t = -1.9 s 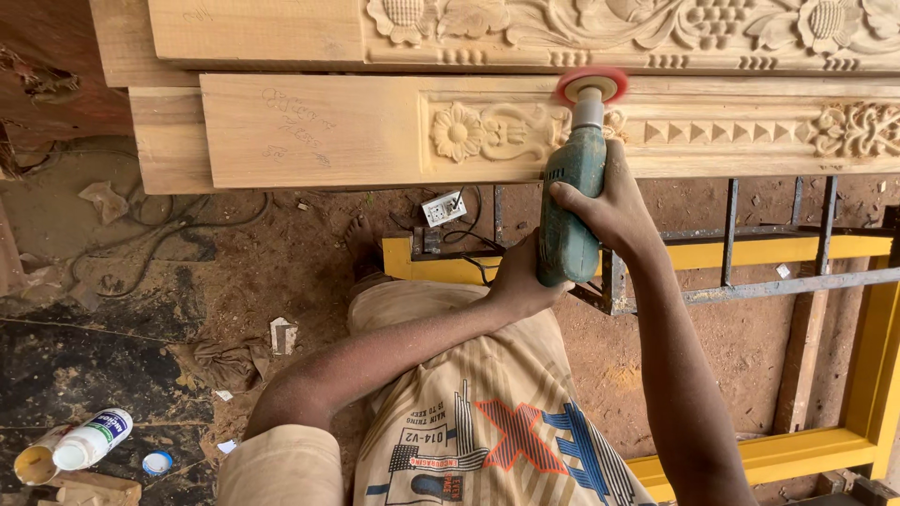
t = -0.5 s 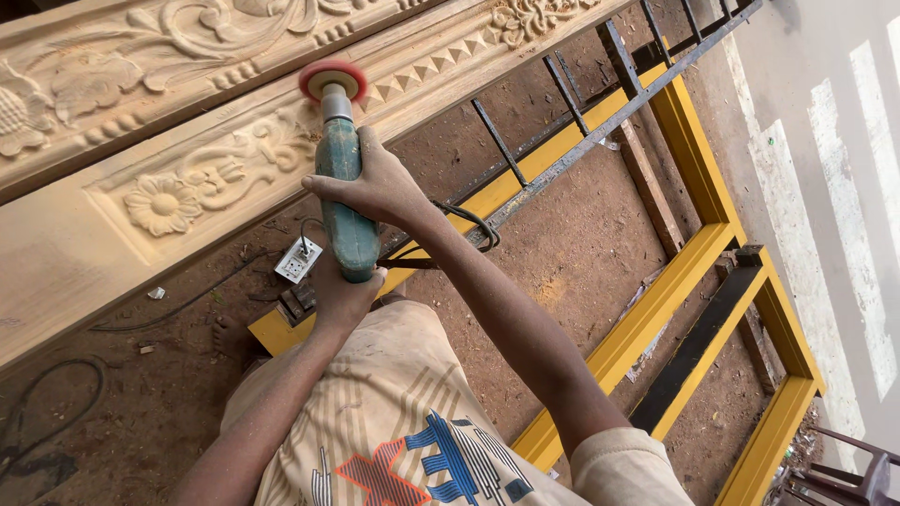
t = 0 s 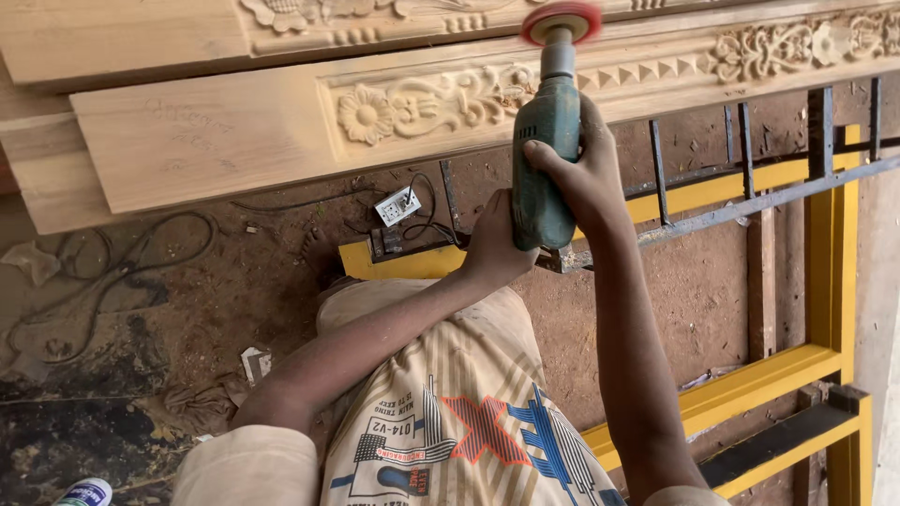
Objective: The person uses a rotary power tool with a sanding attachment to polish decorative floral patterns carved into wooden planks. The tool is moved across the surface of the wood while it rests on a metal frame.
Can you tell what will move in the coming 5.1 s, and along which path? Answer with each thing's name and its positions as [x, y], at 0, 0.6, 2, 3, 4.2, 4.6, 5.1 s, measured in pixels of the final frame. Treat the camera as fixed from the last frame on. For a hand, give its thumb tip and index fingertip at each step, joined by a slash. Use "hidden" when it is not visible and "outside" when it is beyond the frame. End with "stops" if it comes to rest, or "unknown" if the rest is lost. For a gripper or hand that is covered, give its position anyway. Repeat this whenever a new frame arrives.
teal rotary power tool with red sanding disc: [550, 136] [526, 140] [494, 181] [464, 205] [473, 212] [464, 206] [468, 207]
left hand: [533, 230]/[524, 201] [535, 240]/[523, 208] [516, 280]/[498, 243] [449, 294]/[449, 265] [454, 309]/[452, 278] stops
right hand: [525, 152]/[557, 91] [500, 154]/[520, 98] [462, 200]/[484, 144] [425, 206]/[471, 151] [437, 218]/[473, 172] [430, 219]/[460, 172] [437, 221]/[467, 181]

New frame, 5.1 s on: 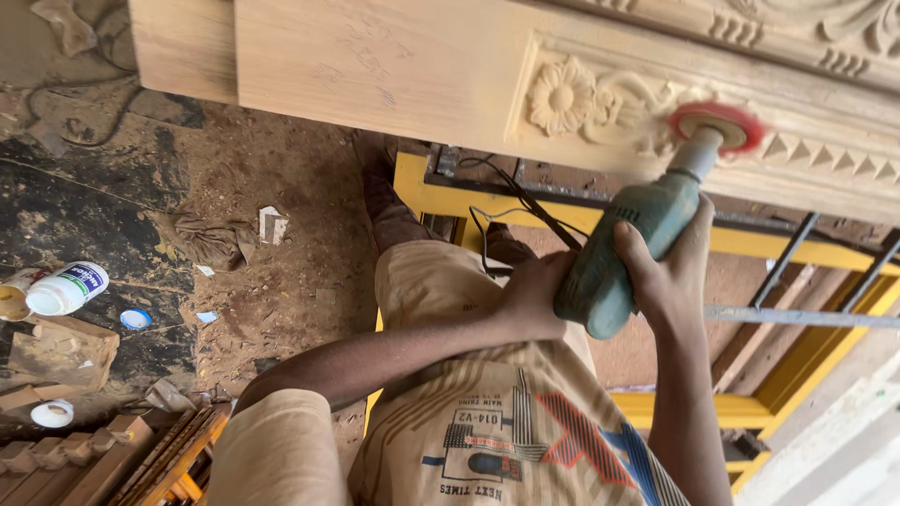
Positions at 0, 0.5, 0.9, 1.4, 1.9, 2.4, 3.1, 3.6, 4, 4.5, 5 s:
teal rotary power tool with red sanding disc: [650, 225] [668, 232] [672, 241] [655, 234] [653, 240] [718, 213] [720, 223] [708, 212] stops
left hand: [569, 317]/[580, 280] [605, 318]/[607, 290] [623, 330]/[617, 298] [609, 319]/[612, 289] [585, 317]/[589, 280] [608, 300]/[621, 262] [607, 312]/[625, 270] [599, 301]/[622, 255] [604, 305]/[621, 268] [598, 304]/[614, 267] [596, 302]/[616, 270]
right hand: [626, 236]/[672, 199] [630, 252]/[686, 203] [631, 263]/[693, 206] [621, 269]/[678, 202] [617, 248]/[674, 194] [697, 225]/[734, 184] [708, 223]/[737, 187] [680, 216]/[726, 184] [680, 219]/[722, 192] [673, 226]/[721, 192] [676, 228]/[726, 192]

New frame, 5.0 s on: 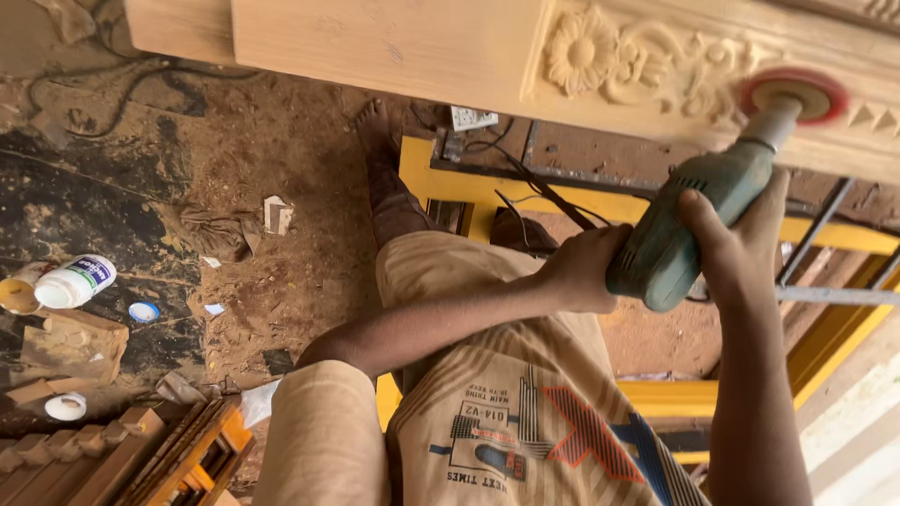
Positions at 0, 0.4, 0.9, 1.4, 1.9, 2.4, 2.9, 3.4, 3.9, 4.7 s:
teal rotary power tool with red sanding disc: [714, 194] [721, 190] [703, 185] [771, 206] [746, 176] [745, 175] [727, 182] [717, 180] stops
left hand: [606, 292]/[626, 259] [603, 291]/[620, 247] [608, 282]/[622, 248] [635, 295]/[658, 251] [649, 278]/[654, 245] [633, 282]/[650, 244] [620, 282]/[640, 245] [619, 276]/[639, 239] [640, 268]/[646, 236] [670, 279]/[674, 238]
right hand: [686, 213]/[736, 177] [715, 186]/[741, 152] [681, 182]/[730, 171] [766, 201]/[802, 178] [742, 179]/[765, 151] [746, 169]/[779, 137] [715, 181]/[749, 162] [702, 188]/[748, 152] [696, 179]/[750, 146] [692, 186]/[753, 140]

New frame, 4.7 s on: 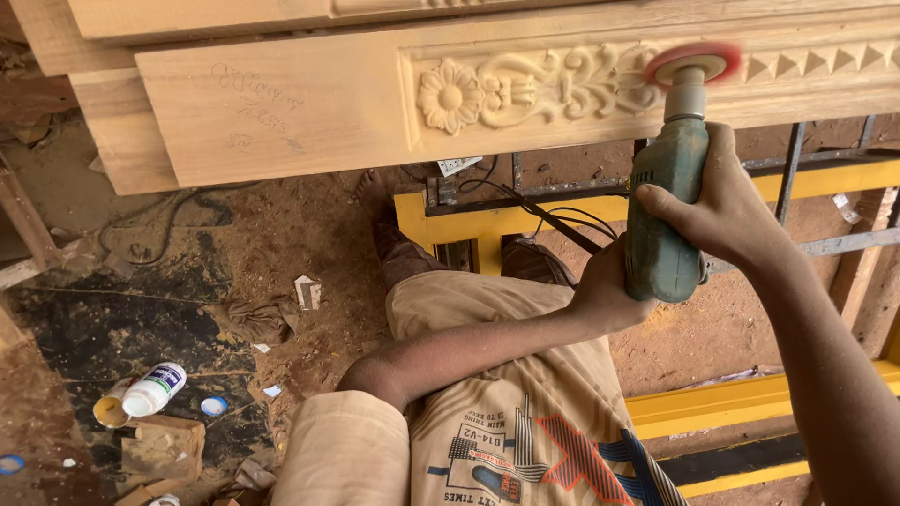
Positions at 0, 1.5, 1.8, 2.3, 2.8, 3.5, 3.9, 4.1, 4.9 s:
teal rotary power tool with red sanding disc: [672, 177] [633, 196] [629, 189] [638, 178] [639, 180] [675, 144] [643, 141] [636, 136] [631, 156]
left hand: [661, 285]/[655, 243] [600, 297]/[602, 251] [591, 299]/[594, 254] [592, 293]/[595, 247] [590, 300]/[596, 256] [625, 269]/[626, 226] [623, 254]/[615, 215] [618, 241]/[611, 206] [601, 253]/[603, 220]
right hand: [639, 194]/[693, 134] [599, 207]/[644, 155] [600, 202]/[645, 159] [594, 202]/[648, 146] [601, 200]/[649, 147] [655, 152]/[687, 105] [610, 156]/[654, 97] [606, 161]/[652, 96] [606, 174]/[652, 111]

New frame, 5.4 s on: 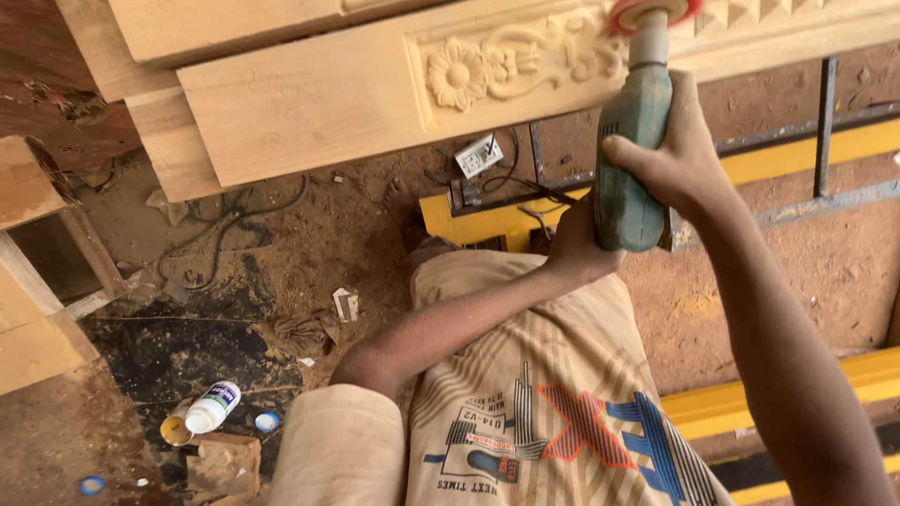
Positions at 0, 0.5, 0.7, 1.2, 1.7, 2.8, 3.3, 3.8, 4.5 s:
teal rotary power tool with red sanding disc: [637, 129] [610, 141] [590, 135] [674, 118] [669, 120] [648, 132] [671, 116] [659, 107] [675, 128]
left hand: [623, 234]/[623, 190] [620, 252]/[607, 208] [635, 242]/[606, 197] [661, 227]/[655, 188] [648, 226]/[647, 185] [649, 248]/[631, 190] [657, 230]/[652, 182] [646, 216]/[644, 176] [651, 244]/[650, 200]
right hand: [614, 139]/[657, 71] [585, 158]/[625, 77] [580, 162]/[602, 88] [649, 130]/[689, 49] [646, 131]/[682, 60] [618, 138]/[657, 77] [640, 131]/[678, 71] [635, 124]/[671, 67] [649, 139]/[689, 84]

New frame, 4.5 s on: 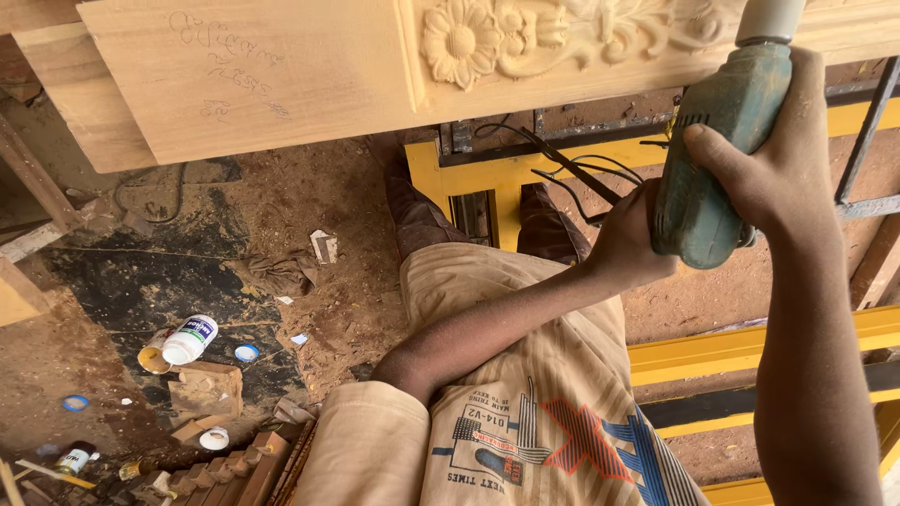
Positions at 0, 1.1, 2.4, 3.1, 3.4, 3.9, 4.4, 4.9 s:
teal rotary power tool with red sanding disc: [731, 121] [692, 143] [698, 124] [747, 93] [722, 96] [701, 180] [697, 241] [675, 212]
left hand: [671, 246]/[679, 196] [639, 267]/[639, 193] [660, 236]/[656, 196] [678, 213]/[677, 180] [679, 214]/[673, 173] [657, 323]/[668, 204] [716, 239]/[725, 230] [705, 205]/[737, 193]
right hand: [700, 140]/[766, 71] [650, 162]/[722, 85] [674, 151]/[733, 72] [720, 114]/[784, 49] [709, 117]/[762, 59] [692, 232]/[723, 123] [681, 299]/[745, 226] [599, 329]/[674, 280]

